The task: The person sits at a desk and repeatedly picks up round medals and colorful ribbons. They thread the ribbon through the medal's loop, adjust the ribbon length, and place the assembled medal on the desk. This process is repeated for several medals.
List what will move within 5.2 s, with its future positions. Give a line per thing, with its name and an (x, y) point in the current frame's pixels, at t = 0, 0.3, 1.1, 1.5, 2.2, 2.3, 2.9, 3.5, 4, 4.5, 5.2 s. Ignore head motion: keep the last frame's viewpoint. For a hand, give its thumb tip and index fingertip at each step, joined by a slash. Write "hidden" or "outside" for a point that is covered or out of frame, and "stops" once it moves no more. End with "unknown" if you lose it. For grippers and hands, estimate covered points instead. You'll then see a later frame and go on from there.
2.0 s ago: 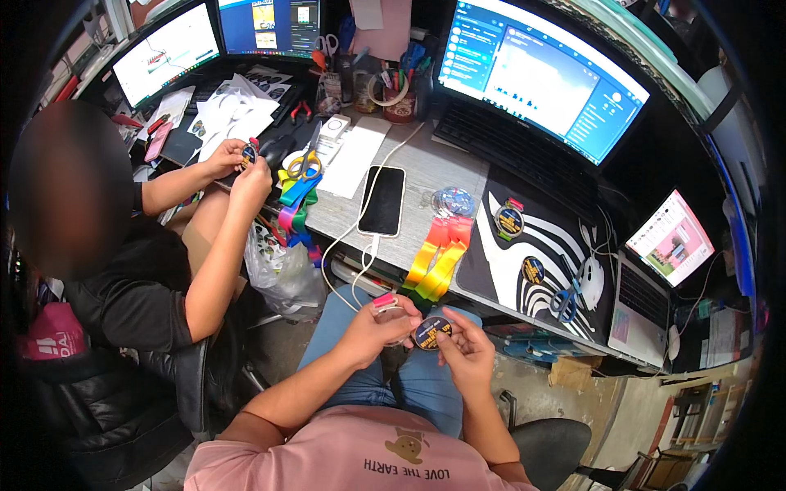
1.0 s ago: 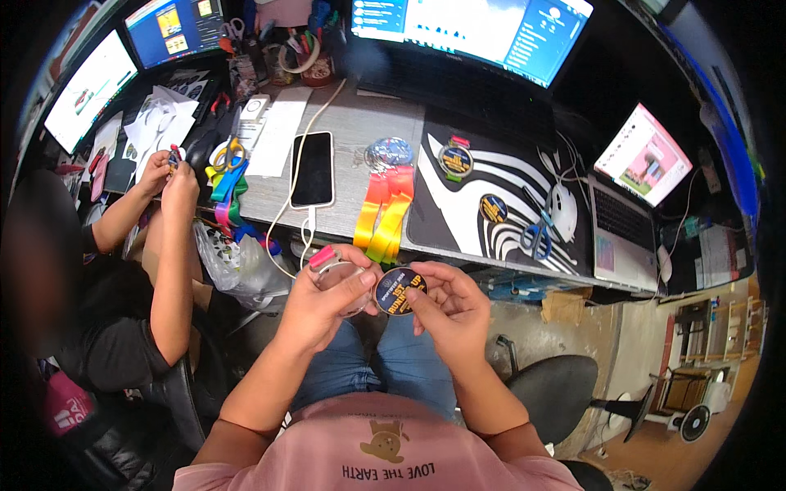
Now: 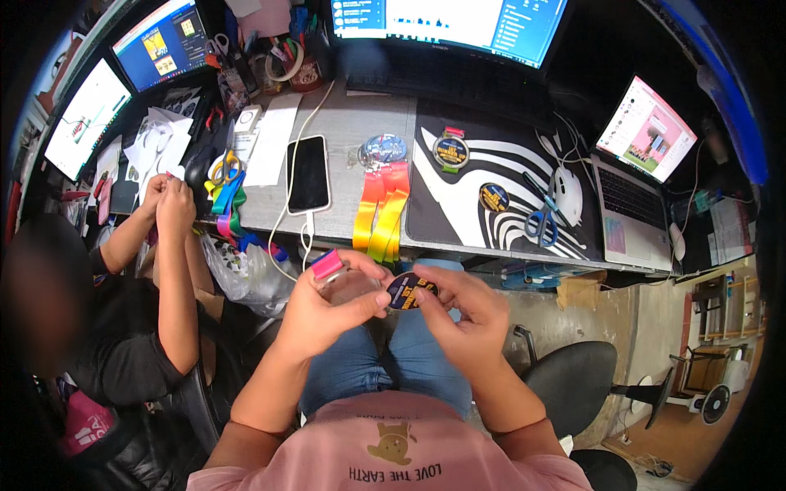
silver medal with rainbow ribbon: (348, 288) (349, 287) (345, 288) (345, 287) (345, 291) (345, 292) (347, 291) (349, 291) (355, 290) (358, 289) (371, 301)

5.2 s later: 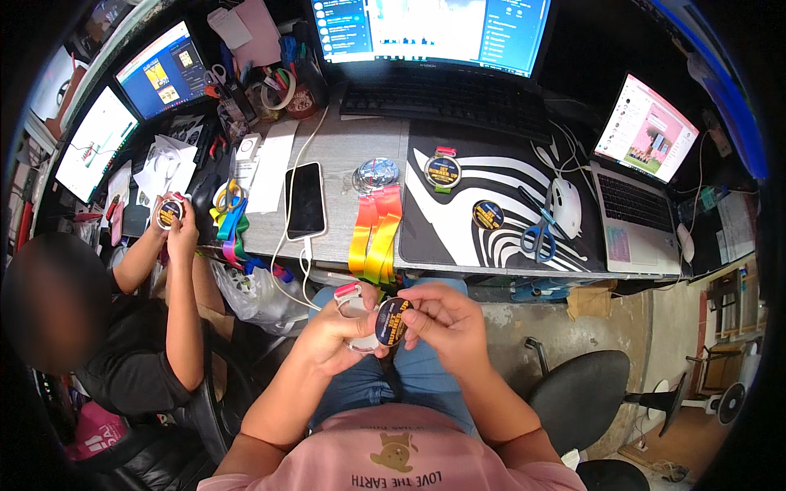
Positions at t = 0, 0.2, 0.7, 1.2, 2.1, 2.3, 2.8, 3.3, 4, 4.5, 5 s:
silver medal with rainbow ribbon: (360, 324) (367, 328) (347, 310) (354, 316) (381, 354) stops
round navy 1st runner-up sticker: (393, 320) (394, 324) (394, 298) (398, 296) (385, 359) stops
left hand: (373, 317)/(371, 306) (387, 321)/(387, 312) (374, 324)/(362, 279) (387, 305)/(371, 282) (353, 291)/(427, 301) (353, 293)/(426, 306) unknown
right hand: (406, 318)/(400, 292) (404, 320)/(402, 285) (405, 299)/(403, 290) (409, 319)/(432, 287) (410, 393)/(405, 389) (409, 390)/(406, 388) (410, 388)/(407, 386) (411, 387)/(406, 385) (410, 386)/(405, 384) (410, 387)/(407, 386) (413, 389)/(411, 391)

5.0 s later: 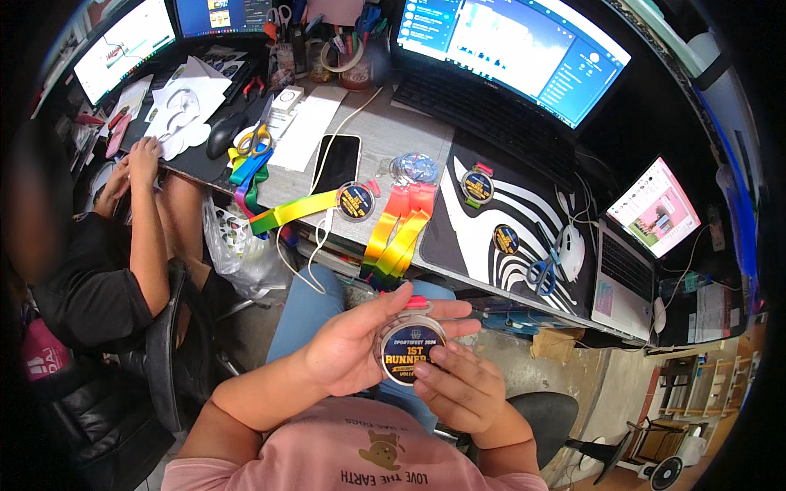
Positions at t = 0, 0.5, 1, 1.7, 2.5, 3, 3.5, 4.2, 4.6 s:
silver medal with rainbow ribbon: (410, 349) (410, 349) (411, 349) (411, 352) (408, 348) (406, 345) (406, 342) (393, 306) (395, 309)
round navy 1st runner-up sticker: (411, 352) (411, 352) (412, 352) (411, 356) (412, 351) (404, 348) (404, 348) (394, 309) (395, 311)
white sticker backing paper: hidden hidden hidden hidden hidden hidden hidden (449, 381) (510, 234)
right hand: (419, 387)/(422, 388) (417, 386)/(420, 384) (419, 387)/(421, 383) (417, 390)/(421, 390) (421, 387)/(420, 383) (420, 380)/(418, 371) (418, 374)/(417, 366) (451, 387)/(453, 373) (418, 342)/(428, 298)

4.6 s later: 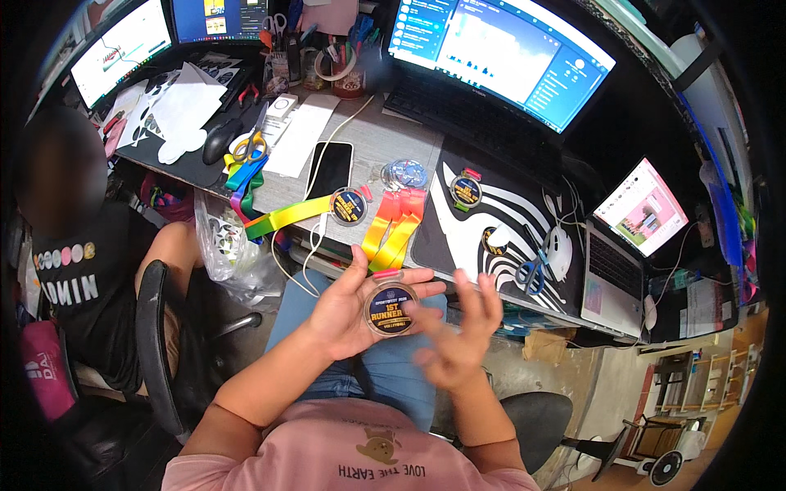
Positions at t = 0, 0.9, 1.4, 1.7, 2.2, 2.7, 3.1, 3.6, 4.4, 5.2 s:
silver medal with rainbow ribbon: (391, 308) (395, 314) (400, 309) (426, 299) (425, 299) (422, 309) (408, 311) (392, 334) (389, 349) (412, 366)
round navy 1st runner-up sticker: (391, 311) (395, 317) (401, 310) hidden hidden hidden hidden (392, 337) hidden hidden
left hand: (351, 244)/(427, 275) (363, 250)/(435, 281) (367, 251)/(429, 276) (398, 277)/(420, 279) (398, 282)/(417, 280) (404, 289)/(419, 290) (392, 282)/(421, 282) (401, 295)/(420, 333) (388, 373)/(387, 382) (403, 367)/(400, 381)
right hand: (414, 339)/(422, 297) (403, 347)/(415, 305) (407, 343)/(415, 331) (449, 320)/(446, 313) (448, 318)/(449, 303) (440, 316)/(441, 291) (407, 330)/(412, 313) (459, 314)/(410, 325) (549, 302)/(533, 309) (496, 340)/(495, 330)

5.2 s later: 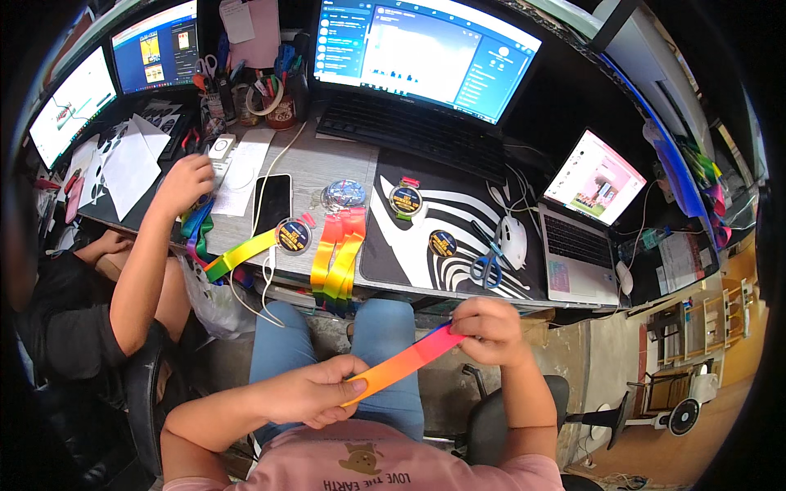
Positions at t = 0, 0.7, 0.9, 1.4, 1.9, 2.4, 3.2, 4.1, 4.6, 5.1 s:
silver medal with rainbow ribbon: (375, 378) (350, 361) (347, 357) (353, 363) (336, 363) (335, 357) (362, 349) (354, 336) (369, 327) (439, 284)
round navy 1st runner-up sticker: hidden hidden hidden hidden hidden hidden hidden (354, 339) (369, 328) (439, 285)
left hand: (364, 381)/(367, 394) (332, 353)/(335, 371) (331, 349)/(330, 366) (354, 368)/(366, 361) (364, 323)/(379, 295) (345, 312)/(357, 290) (340, 354)/(368, 297) (359, 331)/(365, 309) (356, 344)/(369, 306) (391, 278)/(401, 266)
right hand: (456, 340)/(450, 331) (427, 314)/(426, 308) (433, 304)/(433, 299) (391, 310)/(387, 305) (356, 314)/(348, 308) (347, 341)/(345, 329) (362, 335)/(354, 331) (370, 334)/(374, 289) (378, 321)/(389, 292) (446, 277)/(467, 266)

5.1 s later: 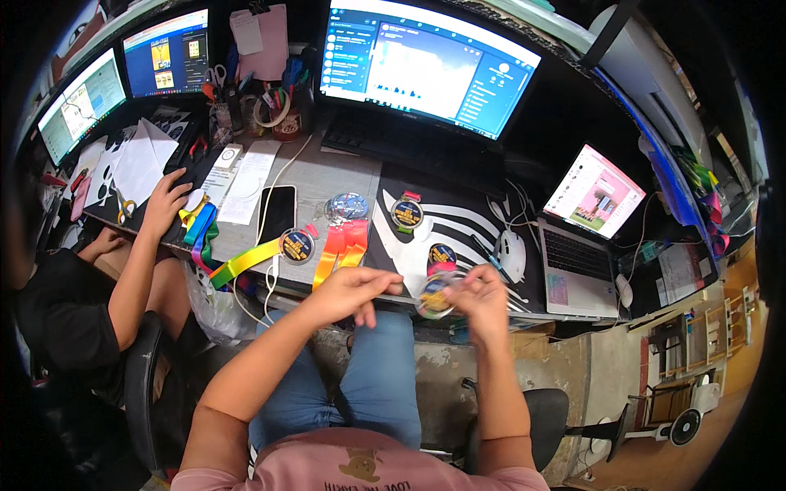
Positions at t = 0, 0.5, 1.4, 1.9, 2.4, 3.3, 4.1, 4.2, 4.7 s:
silver medal with rainbow ribbon: (438, 295) (461, 217) (432, 216) stops
round navy 1st runner-up sticker: (438, 296) (461, 217) (432, 216) stops
white sticker backing paper: hidden hidden (407, 264) (204, 277) hidden hidden hidden hidden hidden
silver medal with rainbow ribbon: (296, 245) (296, 245) (296, 245) (296, 245) (296, 245) (278, 313) (333, 382) (359, 388) (359, 391)
left hand: (391, 289)/(402, 277) (448, 265)/(429, 242) (409, 322)/(402, 285) (253, 324)/(220, 295) (208, 298)/(202, 288) (267, 319)/(251, 307) (331, 401)/(339, 402) (343, 402)/(355, 398) (340, 394)/(355, 408)
right hand: (445, 288)/(466, 278) (467, 215)/(473, 206) (433, 215)/(442, 207) (492, 214)/(500, 204) (364, 258)/(364, 244) (312, 322)/(302, 306) (437, 306)/(408, 329) (417, 314)/(392, 338) (421, 347)/(431, 320)

